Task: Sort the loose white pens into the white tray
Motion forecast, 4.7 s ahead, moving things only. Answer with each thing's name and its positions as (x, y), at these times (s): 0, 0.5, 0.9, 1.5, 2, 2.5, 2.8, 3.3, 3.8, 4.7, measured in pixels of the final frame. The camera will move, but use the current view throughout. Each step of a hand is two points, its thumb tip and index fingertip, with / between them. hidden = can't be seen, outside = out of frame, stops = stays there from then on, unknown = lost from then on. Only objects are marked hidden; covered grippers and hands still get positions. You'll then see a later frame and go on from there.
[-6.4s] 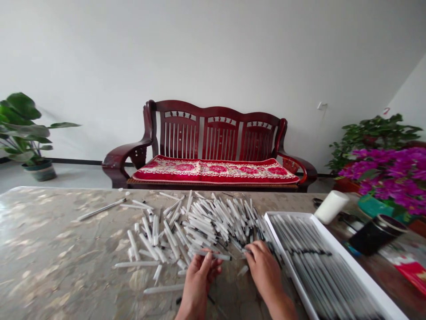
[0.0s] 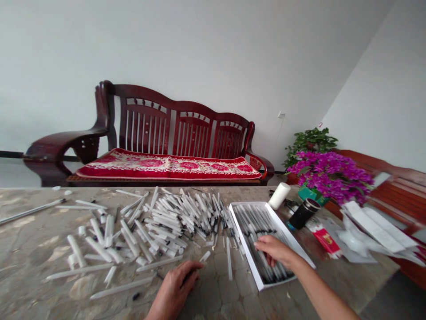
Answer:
white pen with black tip: (260, 252) (241, 232) (189, 264) (165, 245) (165, 245) (162, 246) (162, 244) (163, 244) (167, 244) (174, 245)
left hand: (199, 272)/(203, 272) (200, 270)/(202, 263) (187, 253)/(193, 252) (160, 241)/(163, 244) (162, 241)/(163, 244) (159, 241)/(159, 245) (163, 241)/(162, 244) (162, 241)/(161, 245) (166, 241)/(165, 245) (171, 243)/(170, 245)
right hand: (251, 243)/(258, 250) (233, 216)/(235, 224) (179, 266)/(186, 277) (196, 235)/(193, 236) (197, 235)/(193, 237) (191, 235)/(186, 234) (189, 234)/(185, 236) (191, 239)/(190, 243) (190, 239)/(189, 244) (198, 238)/(192, 250)

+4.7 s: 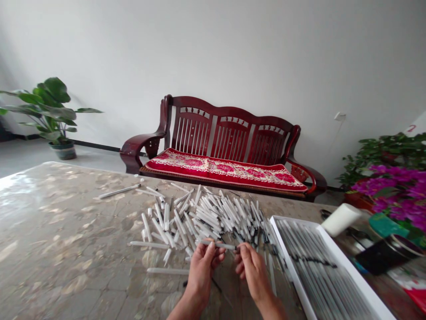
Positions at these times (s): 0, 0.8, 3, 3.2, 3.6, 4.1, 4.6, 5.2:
white pen with black tip: (220, 245) (220, 245) (89, 223) (92, 222) stops
white pen barrel: (168, 271) (168, 271) (168, 271) (168, 271) (168, 271) (205, 263) (206, 266) (205, 260)
thin black pen refill: (220, 291) (220, 291) (220, 291) (220, 291) (220, 291) hidden hidden (227, 260)
left hand: (217, 242)/(214, 244) (217, 242)/(213, 244) (117, 228)/(120, 222) (147, 246)/(157, 239) (155, 253)/(162, 249) (192, 260)/(197, 251) (198, 259)/(201, 253) (189, 257)/(195, 251)
right hand: (242, 245)/(234, 256) (238, 248)/(234, 246) unknown

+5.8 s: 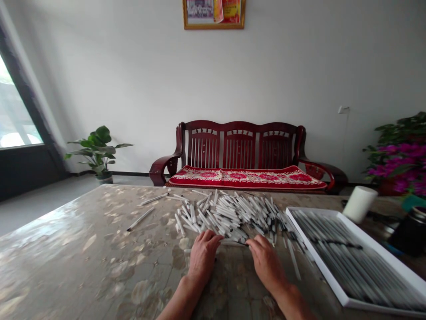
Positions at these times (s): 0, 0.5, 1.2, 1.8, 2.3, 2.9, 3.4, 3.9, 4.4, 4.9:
left hand: (220, 242)/(225, 239) (224, 248)/(229, 248) (224, 246)/(230, 247) (217, 238)/(224, 236) (213, 235)/(220, 231) (224, 244)/(230, 240) (224, 245)/(231, 242) (225, 247)/(231, 246) (225, 246)/(230, 239) (221, 231)/(221, 235)
right hand: (252, 245)/(244, 246) (257, 246)/(247, 238) (258, 238)/(251, 238) (246, 219)/(233, 214) (223, 260)/(217, 260) (240, 236)/(240, 235) (237, 239)/(237, 238) (241, 242)/(239, 246) (241, 242)/(240, 251) (239, 242)/(238, 245)

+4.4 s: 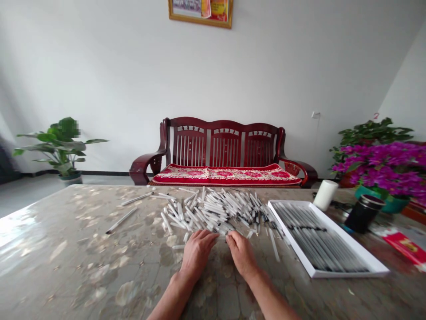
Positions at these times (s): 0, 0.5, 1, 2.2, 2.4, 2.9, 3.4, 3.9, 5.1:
white pen barrel: (222, 236) (215, 235) (215, 233) (189, 224) (190, 224) (183, 216) (212, 232) (213, 236) (218, 235)
left hand: (213, 240)/(218, 233) (209, 226)/(209, 230) (210, 227)/(210, 230) (190, 221)/(190, 225) (192, 221)/(191, 225) (198, 223)/(201, 226) (210, 237)/(215, 233) (214, 240)/(218, 238) (219, 233)/(227, 230)
right hand: (228, 234)/(227, 243) (227, 235)/(225, 237) (227, 233)/(228, 242) (237, 230)/(233, 227) (231, 232)/(224, 227) (233, 229)/(231, 229) (231, 227)/(228, 228) (226, 234)/(221, 236) (216, 248)/(213, 244)

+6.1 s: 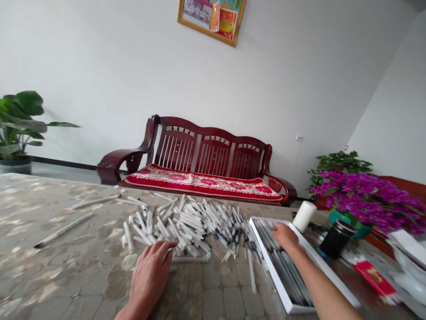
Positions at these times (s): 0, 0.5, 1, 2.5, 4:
white pen: hidden (232, 227) (196, 244) (160, 243) (170, 244)
left hand: (170, 251)/(178, 246) (174, 253)/(181, 250) (185, 248)/(190, 245) (166, 238)/(163, 244) (178, 243)/(174, 248)

